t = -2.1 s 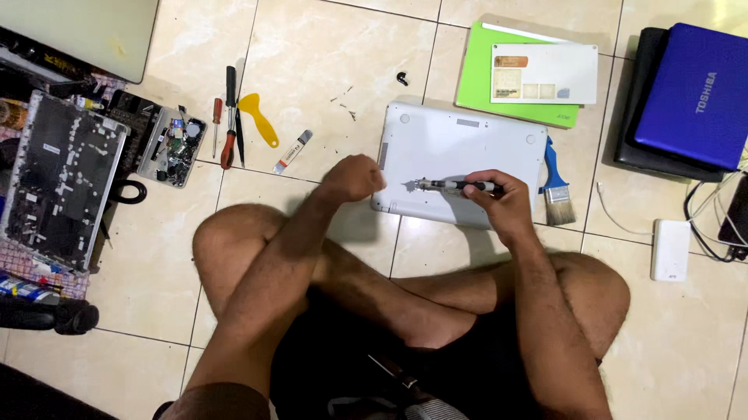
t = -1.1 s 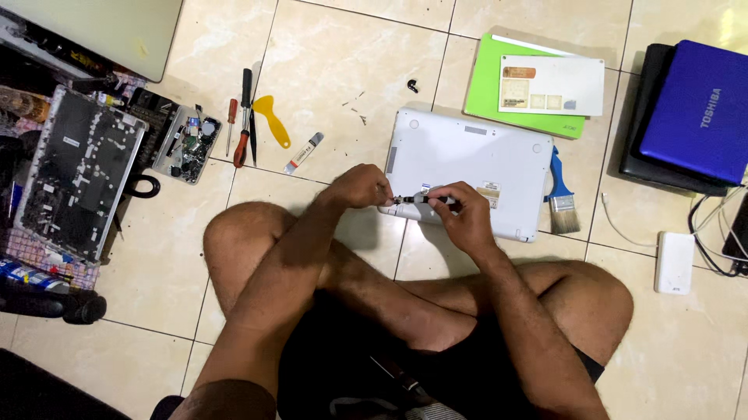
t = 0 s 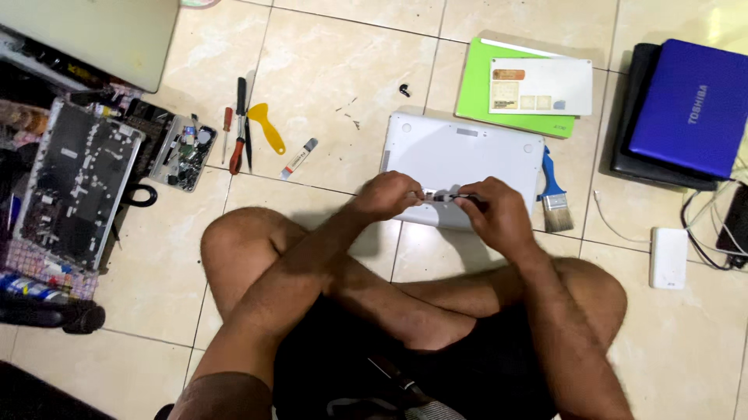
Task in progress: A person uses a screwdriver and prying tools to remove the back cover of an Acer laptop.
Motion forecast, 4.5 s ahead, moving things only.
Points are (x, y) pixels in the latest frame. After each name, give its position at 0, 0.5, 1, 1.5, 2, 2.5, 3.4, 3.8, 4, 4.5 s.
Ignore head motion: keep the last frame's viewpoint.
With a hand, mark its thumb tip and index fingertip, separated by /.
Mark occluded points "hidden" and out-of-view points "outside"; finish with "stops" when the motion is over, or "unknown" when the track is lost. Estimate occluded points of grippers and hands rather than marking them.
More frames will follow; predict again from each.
black and silver screwdriver: (451, 197) (550, 223) (506, 221) (504, 222) (495, 221) (488, 218) (504, 199) (495, 201) (501, 201) (512, 204)
left hand: (419, 202)/(421, 199) (472, 213)/(476, 196) (463, 206)/(462, 196) (464, 206)/(461, 197) (464, 207)/(462, 198) (463, 204)/(465, 194) (447, 183)/(450, 174) (449, 182)/(454, 175) (446, 178)/(458, 176) (462, 186)/(464, 187)
right hand: (457, 200)/(458, 191) (551, 225)/(552, 217) (506, 220)/(506, 215) (504, 221)/(504, 217) (493, 219)/(492, 214) (492, 215)/(491, 211) (506, 200)/(509, 193) (499, 200)/(500, 195) (505, 197)/(508, 195) (515, 199)/(518, 197)

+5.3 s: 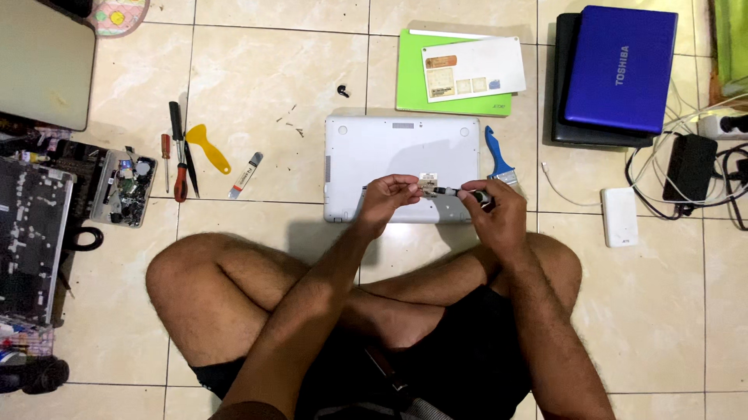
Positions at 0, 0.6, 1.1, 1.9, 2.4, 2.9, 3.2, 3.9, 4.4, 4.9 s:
black and silver screwdriver: (458, 192) (502, 210) (506, 213) (496, 214) (492, 212) (493, 216) (497, 212) (498, 212) (493, 219) (491, 218)
left hand: (417, 187)/(417, 180) (428, 190)/(432, 179) (423, 187)/(430, 183) (422, 188)/(429, 183) (378, 154)/(384, 151) (289, 134)/(286, 126) (289, 135)/(289, 134) (304, 132)/(302, 132) (397, 171)/(396, 169) (401, 184)/(401, 179)
right hand: (463, 190)/(463, 186) (503, 209)/(509, 205) (507, 214)/(512, 211) (495, 211)/(495, 203) (493, 208)/(494, 195) (496, 214)/(491, 189) (496, 218)/(491, 185) (495, 210)/(488, 182) (494, 217)/(489, 191) (492, 214)/(492, 197)

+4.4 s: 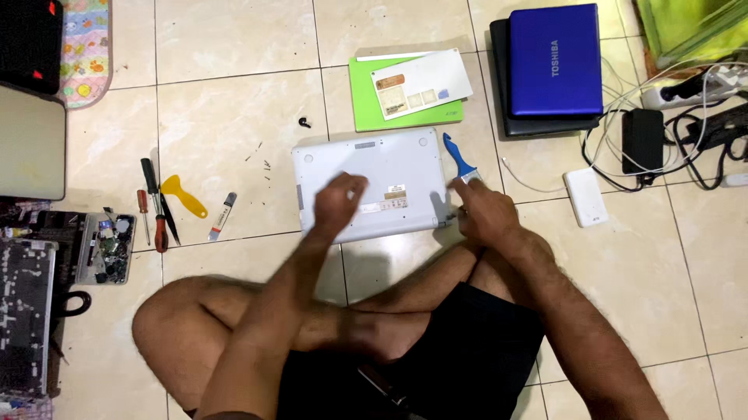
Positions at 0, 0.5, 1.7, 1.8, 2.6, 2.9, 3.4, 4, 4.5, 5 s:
black and silver screwdriver: (460, 213) (458, 213) (453, 215) (454, 216) (462, 213) (465, 197) (382, 163) (380, 167) (397, 154) (379, 181)
left hand: (364, 184)/(363, 183) (371, 196)/(370, 191) (367, 197)/(368, 194) (367, 197)/(367, 193) (366, 196)/(367, 193) (367, 197)/(368, 193) (254, 162)/(256, 156) (270, 162)/(268, 163) (316, 160)/(319, 165) (319, 179)/(316, 182)
right hand: (461, 212)/(451, 188) (458, 210)/(455, 193) (452, 211)/(449, 201) (457, 213)/(447, 192) (464, 214)/(468, 208) (465, 199)/(463, 192) (382, 167)/(383, 155) (382, 167)/(382, 159) (401, 154)/(403, 149) (380, 180)/(383, 174)

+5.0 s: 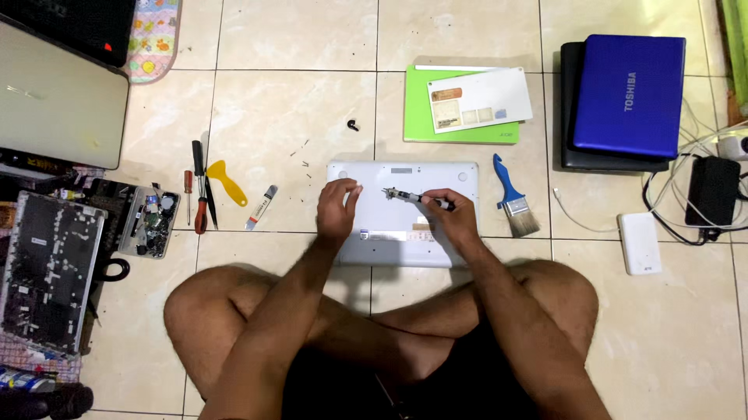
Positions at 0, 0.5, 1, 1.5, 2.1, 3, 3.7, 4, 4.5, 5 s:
black and silver screwdriver: (421, 198) (480, 186) (496, 186) (491, 194) (503, 183) (493, 188) (488, 187) (480, 190) (481, 193) (495, 183)
left hand: (361, 188)/(357, 190) (426, 188)/(426, 180) (451, 186)/(451, 181) (457, 195)/(458, 193) (461, 195)/(472, 196) (458, 191)/(473, 195) (457, 199)/(467, 189) (452, 212)/(459, 197) (449, 234)/(451, 207) (460, 229)/(460, 203)
right hand: (423, 198)/(427, 191) (483, 191)/(487, 181) (494, 187)/(497, 180) (501, 191)/(500, 188) (498, 182)/(507, 173) (492, 186)/(494, 185) (490, 184)/(489, 178) (485, 185)/(484, 183) (483, 187)/(483, 180) (492, 187)/(486, 155)

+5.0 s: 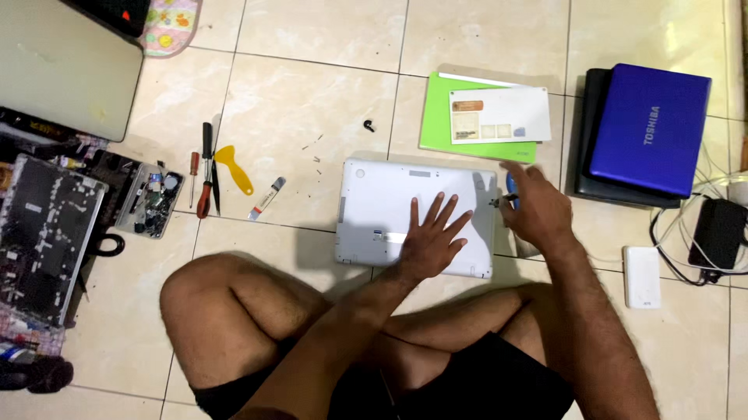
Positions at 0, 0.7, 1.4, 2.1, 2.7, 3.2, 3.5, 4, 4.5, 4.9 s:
black and silver screwdriver: (507, 198) (512, 196) (509, 192) (506, 196) (509, 195) (508, 193) (502, 196) (505, 196) (502, 197) (434, 175)
left hand: (466, 240)/(470, 214) (327, 165)/(314, 160) (359, 161)/(356, 163) (401, 188)/(394, 191) (401, 188)/(395, 190) (397, 186)/(396, 186) (395, 185)/(395, 184) (396, 187)/(396, 184) (399, 190)/(397, 187) (358, 161)/(367, 155)
right hand: (504, 202)/(502, 169) (513, 197)/(523, 157) (508, 194)/(510, 169) (510, 193)/(510, 172) (506, 200)/(512, 161) (511, 196)/(511, 164) (505, 191)/(507, 180) (513, 190)/(513, 176) (511, 196)/(509, 190) (435, 180)/(434, 169)

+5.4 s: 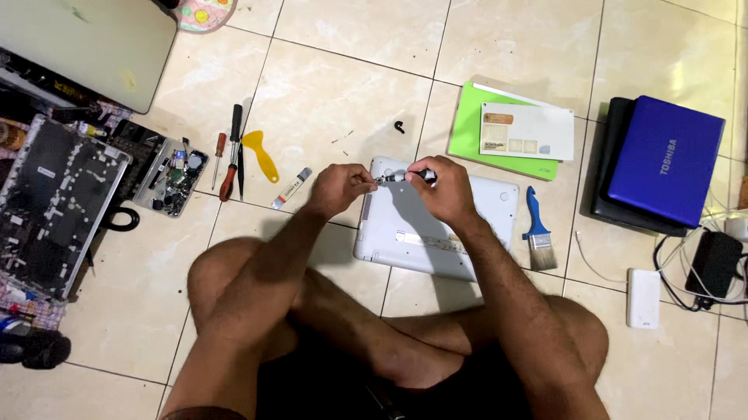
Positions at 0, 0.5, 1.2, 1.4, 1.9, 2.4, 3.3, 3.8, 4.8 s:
black and silver screwdriver: (407, 176) (399, 180) (386, 179) (383, 180) (381, 179) (383, 176) (378, 178) (375, 177) (372, 178)
left hand: (372, 191)/(372, 184) (375, 195)/(374, 190) (366, 189)/(374, 184) (366, 189)/(372, 187) (356, 179)/(364, 174) (349, 169)/(346, 162) (350, 164)/(346, 164) (362, 166)/(369, 160) (364, 167)/(373, 157)
right hand: (410, 176)/(408, 169) (401, 181)/(399, 172) (391, 178)/(389, 175) (385, 177)/(385, 174) (378, 175)/(372, 166) (384, 181)/(369, 153) (381, 179)/(361, 152) (374, 173)/(362, 159) (372, 176)/(370, 170)

